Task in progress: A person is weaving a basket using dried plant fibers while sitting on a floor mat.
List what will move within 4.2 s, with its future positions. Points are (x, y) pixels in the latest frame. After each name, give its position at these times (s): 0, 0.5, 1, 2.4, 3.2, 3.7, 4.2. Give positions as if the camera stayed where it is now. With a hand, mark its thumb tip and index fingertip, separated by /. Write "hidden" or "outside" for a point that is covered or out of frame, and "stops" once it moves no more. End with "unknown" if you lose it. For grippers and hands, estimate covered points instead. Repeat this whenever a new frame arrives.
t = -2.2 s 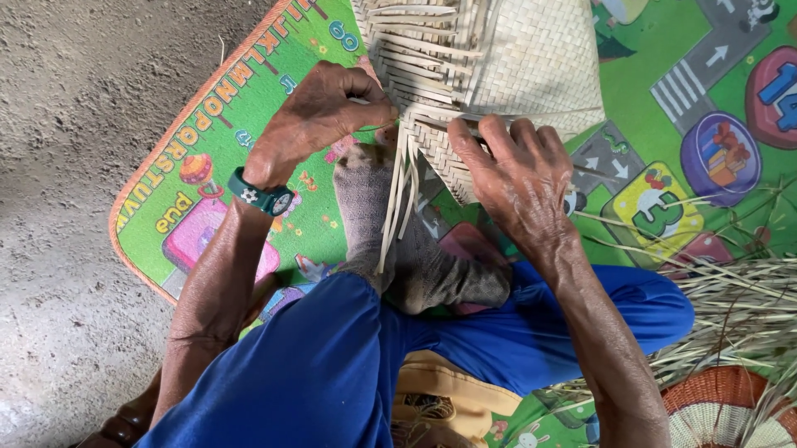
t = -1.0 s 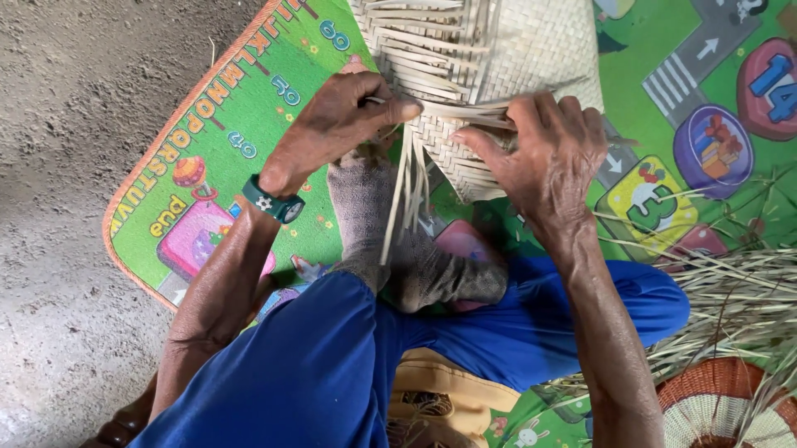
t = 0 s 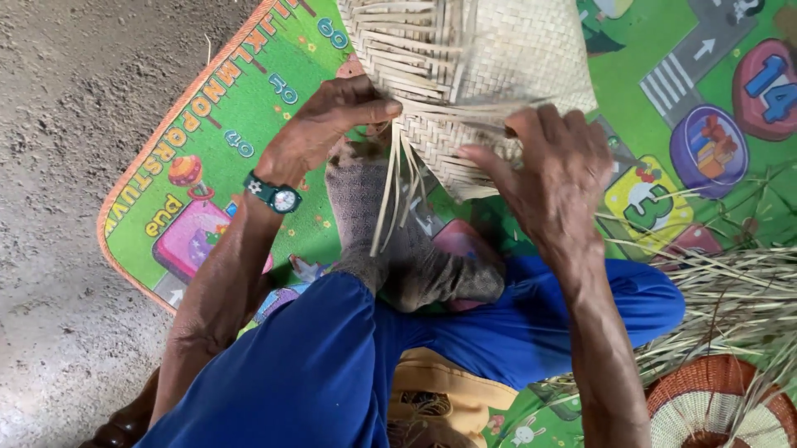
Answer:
partly woven straw basket: (467, 72) (485, 66) (496, 54) (502, 83) (491, 75) (499, 68) (503, 67)
thin wooden weaving stick: (507, 151) (525, 178) (505, 172) (615, 144) (619, 132) (553, 182) (549, 164)
left hand: (394, 116)/(394, 112) (426, 111)/(415, 129) (451, 124)/(447, 146) (458, 141)/(450, 167) (442, 138)/(434, 141) (432, 126)/(422, 116) (437, 131)/(430, 112)
right hand: (457, 145)/(519, 138) (480, 181)/(494, 159) (493, 183)/(501, 157) (601, 166)/(592, 166) (593, 153)/(579, 153) (491, 189)/(509, 158) (528, 181)/(510, 142)

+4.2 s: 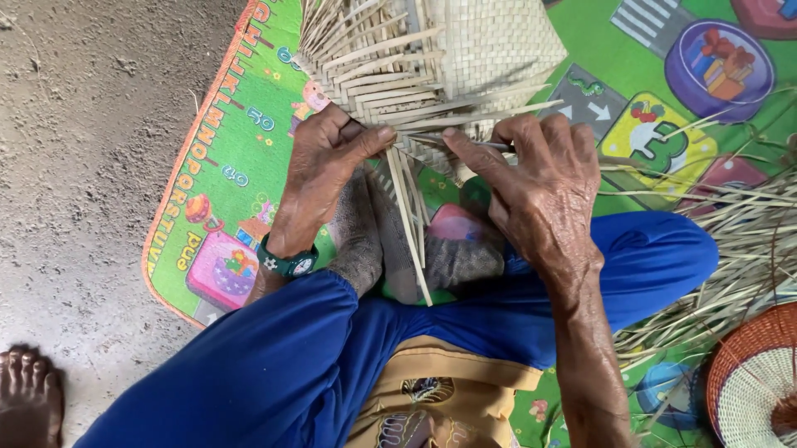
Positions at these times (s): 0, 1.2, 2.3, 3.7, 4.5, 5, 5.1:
partly woven straw basket: (430, 62) (426, 38) (405, 29) (365, 36) (349, 24) outside outside
thin wooden weaving stick: (501, 147) (473, 119) (442, 106) hidden hidden hidden hidden
left hand: (388, 138)/(380, 122) (391, 143)/(391, 121) (339, 114)/(335, 88) (344, 154)/(354, 152) (342, 159)/(349, 161) (327, 139)/(333, 134) (329, 142)/(338, 135)
right hand: (486, 168)/(451, 134) (471, 142)/(430, 125) (403, 99)/(388, 94) (365, 140)/(360, 135) (346, 153)/(347, 147) (355, 126)/(357, 133) (342, 127)/(348, 128)

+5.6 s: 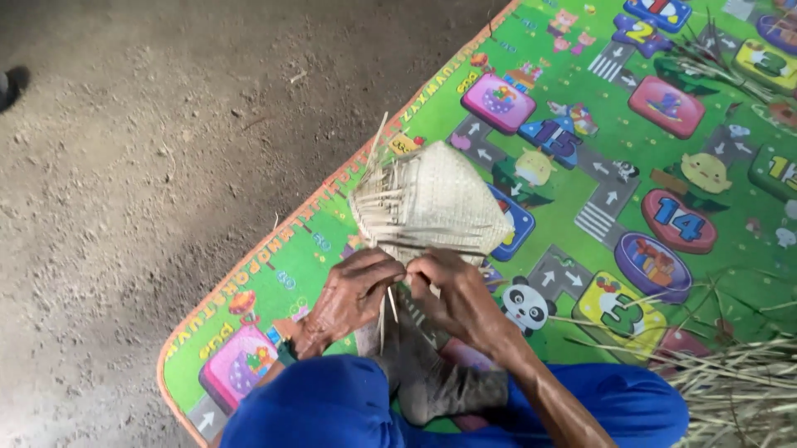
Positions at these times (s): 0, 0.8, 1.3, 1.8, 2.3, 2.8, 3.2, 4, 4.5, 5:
partly woven straw basket: (431, 209) (430, 209) (439, 204) (439, 209) (444, 216) (447, 217) (442, 218) stops
thin wooden weaving stick: (430, 249) (434, 251) (444, 246) (427, 245) (433, 256) (438, 256) (437, 257) (443, 262) stops
left hand: (392, 276)/(406, 273) (399, 273)/(403, 272) (354, 230)/(362, 229) (360, 245)/(368, 243) (386, 250)/(388, 250) (381, 253)/(384, 254) (386, 249)/(381, 254) (383, 256)/(379, 260) stops
right hand: (406, 279)/(412, 283) (408, 270)/(410, 278) (418, 254)/(415, 254) (436, 247)/(440, 246) (430, 256)/(450, 261) (435, 256)/(457, 261) (429, 259)/(455, 262) (424, 264)/(454, 262) stops

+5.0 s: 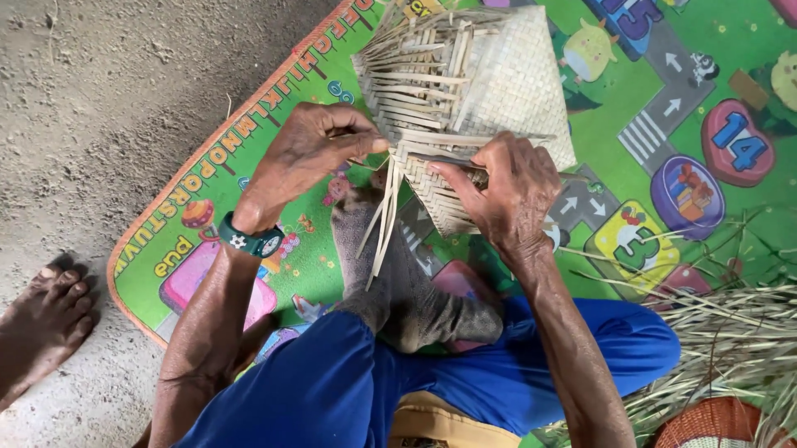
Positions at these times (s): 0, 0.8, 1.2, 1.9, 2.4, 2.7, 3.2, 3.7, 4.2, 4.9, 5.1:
partly woven straw basket: (466, 97) (464, 99) (463, 100) (467, 102) (469, 101) (466, 103) (466, 106) (463, 104) (454, 101) (515, 157) (567, 237)
thin wooden weaving stick: (467, 163) (469, 166) (469, 167) (474, 170) (472, 170) (474, 171) (484, 149) (486, 129) (476, 119) (594, 220) (723, 322)
left hand: (385, 146)/(378, 151) (390, 153)/(384, 157) (393, 155)/(384, 158) (374, 151)/(377, 140) (394, 153)/(382, 131) (396, 153)/(387, 112) (398, 150)/(391, 106) (409, 146)/(395, 113) (363, 192)/(356, 193) (489, 141)/(470, 155) (572, 208)/(558, 209)
right hand: (431, 162)/(475, 162) (429, 165)/(475, 162) (432, 163)/(469, 165) (433, 167)/(473, 168) (430, 164)/(473, 173) (425, 163)/(481, 167) (439, 158)/(489, 149) (450, 142)/(499, 138) (446, 125)/(492, 126) (550, 239)/(575, 226) (663, 306)/(680, 299)

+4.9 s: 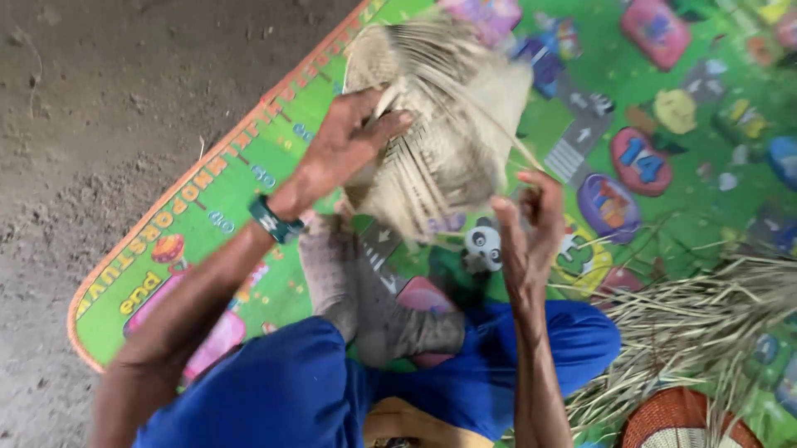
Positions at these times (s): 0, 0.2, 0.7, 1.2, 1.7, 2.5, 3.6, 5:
partly woven straw basket: (436, 124) (501, 187) (540, 263) (556, 271) (542, 272) (536, 273) (543, 269) (559, 162)
thin wooden weaving stick: (533, 168) (676, 238) (704, 245) (638, 234) (609, 250) (619, 230) (642, 226) (763, 202)
left hand: (408, 115)/(394, 132) (499, 160)/(485, 164) (522, 234)/(510, 235) (553, 256)/(528, 257) (547, 270)/(539, 264) (548, 275)/(555, 265) (551, 263)/(560, 260) (554, 70)/(552, 78)
right hand: (496, 196)/(520, 178) (614, 235)/(635, 226) (680, 259)/(644, 224) (601, 256)/(608, 250) (602, 270)/(610, 262) (594, 258)/(593, 257) (600, 250)/(608, 252) (726, 205)/(733, 194)

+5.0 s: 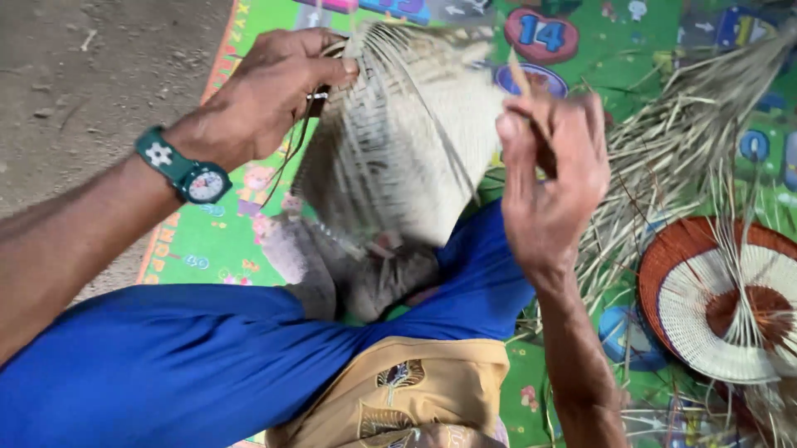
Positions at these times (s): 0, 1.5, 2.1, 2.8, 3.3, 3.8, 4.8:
partly woven straw basket: (398, 137) (337, 90) (338, 90) (332, 93) (327, 105) stops
thin wooden weaving stick: (528, 100) (330, 132) (337, 134) (339, 146) hidden hidden (401, 185)
left hand: (346, 69)/(354, 76) (297, 136)/(303, 142) (273, 138)/(295, 139) (282, 135)/(288, 131) (277, 139)/(284, 149) (278, 141)/(283, 143) (277, 135)/(283, 140)
right hand: (502, 114)/(508, 104) (324, 148)/(328, 140) (336, 153)/(340, 149) (336, 162)/(346, 147) (349, 186)/(360, 182) (373, 195)/(387, 190) (431, 213)/(415, 186)

